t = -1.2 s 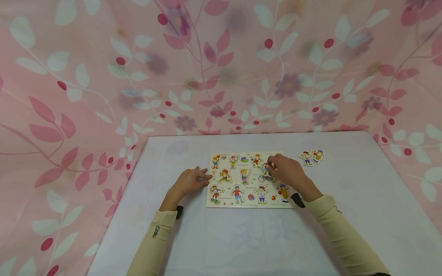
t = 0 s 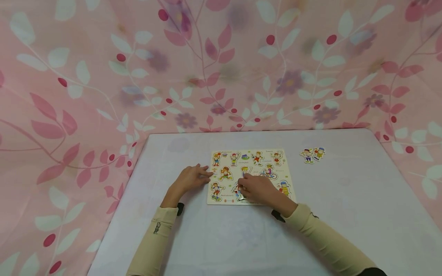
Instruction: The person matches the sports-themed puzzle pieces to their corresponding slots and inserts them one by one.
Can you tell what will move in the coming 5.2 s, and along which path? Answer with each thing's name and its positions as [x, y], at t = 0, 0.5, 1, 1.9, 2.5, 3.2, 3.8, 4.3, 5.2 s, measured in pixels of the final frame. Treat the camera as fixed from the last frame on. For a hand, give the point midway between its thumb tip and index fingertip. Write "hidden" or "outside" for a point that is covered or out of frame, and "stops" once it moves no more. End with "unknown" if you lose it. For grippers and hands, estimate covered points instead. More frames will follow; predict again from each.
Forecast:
puzzle piece of child in white shirt and purple shorts: [307, 156] [307, 156] [307, 156] [307, 156] [307, 156] [307, 156] [306, 155] [301, 158] [278, 175]
right hand: [240, 191] [236, 193] [241, 189] [278, 169] [299, 157] [307, 156] [308, 156] [303, 160] [276, 175]

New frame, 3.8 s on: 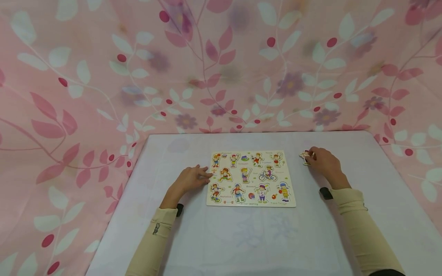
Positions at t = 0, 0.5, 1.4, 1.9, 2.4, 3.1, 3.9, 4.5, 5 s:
puzzle piece of child in white shirt and purple shorts: [305, 157] [301, 160] [278, 176] [266, 187] [262, 192] stops
right hand: [307, 158] [302, 161] [276, 176] [266, 189] [262, 195] [264, 193] [294, 170] [308, 158] [315, 153]

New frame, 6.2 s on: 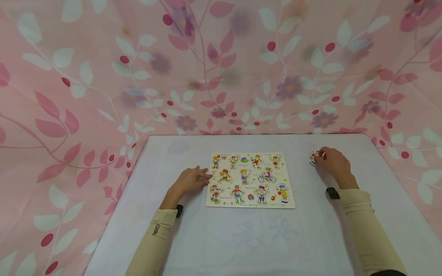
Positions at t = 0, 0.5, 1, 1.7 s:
puzzle piece of child in blue cap and yellow shirt: [316, 158] [301, 164] [288, 175] [284, 193]
right hand: [317, 158] [301, 165] [290, 177] [283, 193]

